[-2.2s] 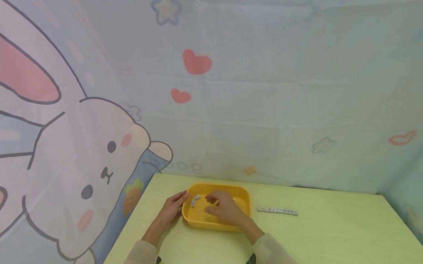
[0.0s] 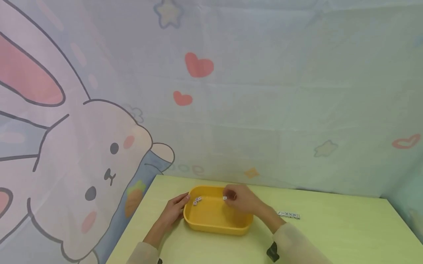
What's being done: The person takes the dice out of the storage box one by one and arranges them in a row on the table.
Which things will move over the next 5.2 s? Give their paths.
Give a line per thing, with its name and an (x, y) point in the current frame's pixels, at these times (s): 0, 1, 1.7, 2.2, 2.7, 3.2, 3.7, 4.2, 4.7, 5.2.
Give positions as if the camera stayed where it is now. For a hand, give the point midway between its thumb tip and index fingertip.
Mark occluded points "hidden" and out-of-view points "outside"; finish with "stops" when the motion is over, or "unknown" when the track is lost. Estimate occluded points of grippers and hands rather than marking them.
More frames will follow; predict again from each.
small white die: (225, 198) (306, 217) (302, 219) stops
right hand: (223, 195) (298, 213) (293, 215) (294, 215) (291, 212) (245, 195) (209, 196) (200, 198) stops

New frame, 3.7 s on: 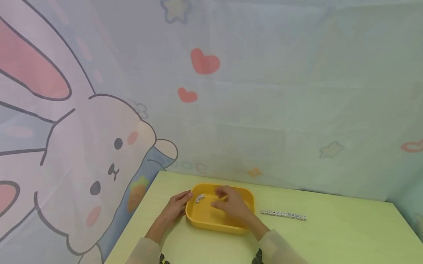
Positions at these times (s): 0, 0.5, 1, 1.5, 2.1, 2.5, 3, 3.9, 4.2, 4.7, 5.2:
small white die: (202, 196) (202, 196) (202, 196) (202, 199) (204, 204) (204, 205) (212, 201) (298, 204) (312, 216) stops
right hand: (212, 193) (203, 195) (201, 195) (201, 196) (204, 200) (204, 201) (211, 199) (291, 200) (304, 211) (300, 214) (299, 214)

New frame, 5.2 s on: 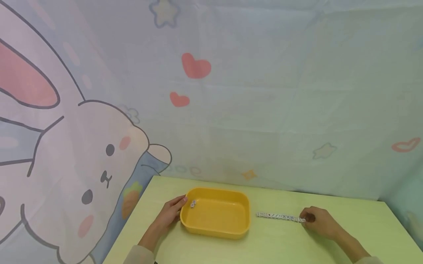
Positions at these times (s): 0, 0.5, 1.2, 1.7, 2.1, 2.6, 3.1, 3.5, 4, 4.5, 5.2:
small white die: (194, 202) (194, 202) (194, 202) (194, 202) (194, 202) (195, 205) (200, 206) (213, 205) (249, 201) (296, 212) (308, 222)
right hand: (294, 216) (274, 204) (218, 199) (195, 200) (194, 199) (196, 200) (200, 202) (212, 202) (245, 198) (288, 207) (299, 217)

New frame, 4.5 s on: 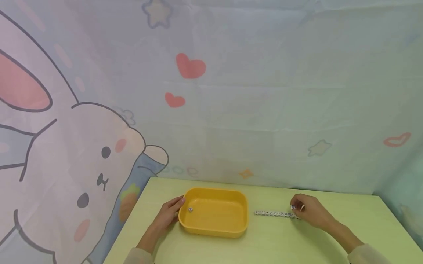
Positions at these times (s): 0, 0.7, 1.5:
small white die: (293, 208) (305, 217) hidden
right hand: (285, 204) (296, 213) (290, 208)

